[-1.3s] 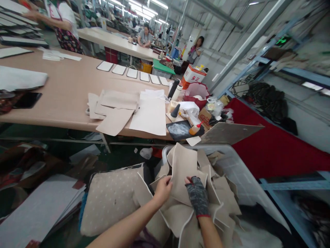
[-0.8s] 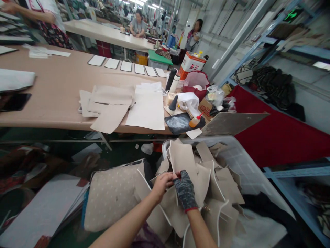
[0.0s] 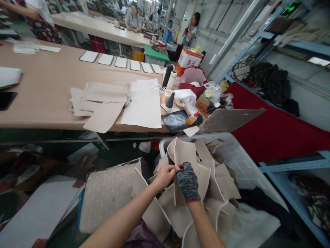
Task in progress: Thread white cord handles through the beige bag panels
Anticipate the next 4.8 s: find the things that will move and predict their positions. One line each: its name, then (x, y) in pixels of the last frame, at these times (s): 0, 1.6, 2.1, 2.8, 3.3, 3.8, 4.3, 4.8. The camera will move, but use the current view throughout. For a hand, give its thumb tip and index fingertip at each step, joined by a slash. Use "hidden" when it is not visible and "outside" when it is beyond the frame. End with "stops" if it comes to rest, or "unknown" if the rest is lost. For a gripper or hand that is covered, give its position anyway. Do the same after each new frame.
beige bag panel with white edges: (186, 172) (186, 172) (189, 173) (194, 184) (195, 181) (201, 178) stops
left hand: (178, 170)/(180, 175) (173, 164)/(176, 170) unknown
right hand: (178, 166)/(179, 167) (183, 169)/(183, 171) (189, 169)/(190, 175) (194, 156)/(187, 147) (195, 144)/(192, 146) (199, 146)/(197, 147) (197, 150)/(194, 150) (197, 150)/(194, 152)

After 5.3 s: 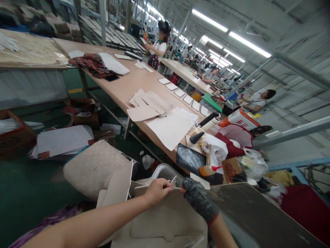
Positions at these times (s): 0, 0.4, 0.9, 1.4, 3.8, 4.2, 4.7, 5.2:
beige bag panel with white edges: (170, 218) (169, 219) (167, 220) (164, 222) (163, 226) (164, 223) (165, 221) (162, 222)
left hand: (171, 190)/(173, 191) (166, 190)/(168, 193) (162, 191)/(163, 193) (161, 193)/(163, 195) (165, 201)/(168, 205) (164, 198)/(167, 201) stops
right hand: (183, 188)/(183, 190) (184, 191)/(180, 190) (181, 190)/(179, 190) (171, 192)/(169, 193) unknown

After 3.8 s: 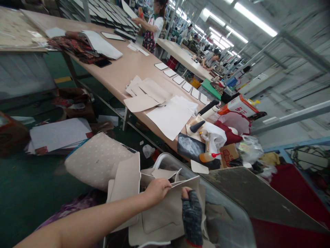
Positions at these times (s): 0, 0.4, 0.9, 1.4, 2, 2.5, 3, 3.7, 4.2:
beige bag panel with white edges: (169, 210) (170, 208) (171, 206) (168, 207) (166, 207) (165, 208) (163, 210) (163, 213) (168, 211)
left hand: (170, 188)/(173, 192) (168, 186)/(171, 189) (168, 185)/(170, 187) (168, 185)/(170, 187) (166, 187)/(170, 185) (166, 187)/(169, 189) (161, 188)/(163, 189) (163, 189)/(164, 192) (160, 187)/(161, 189)

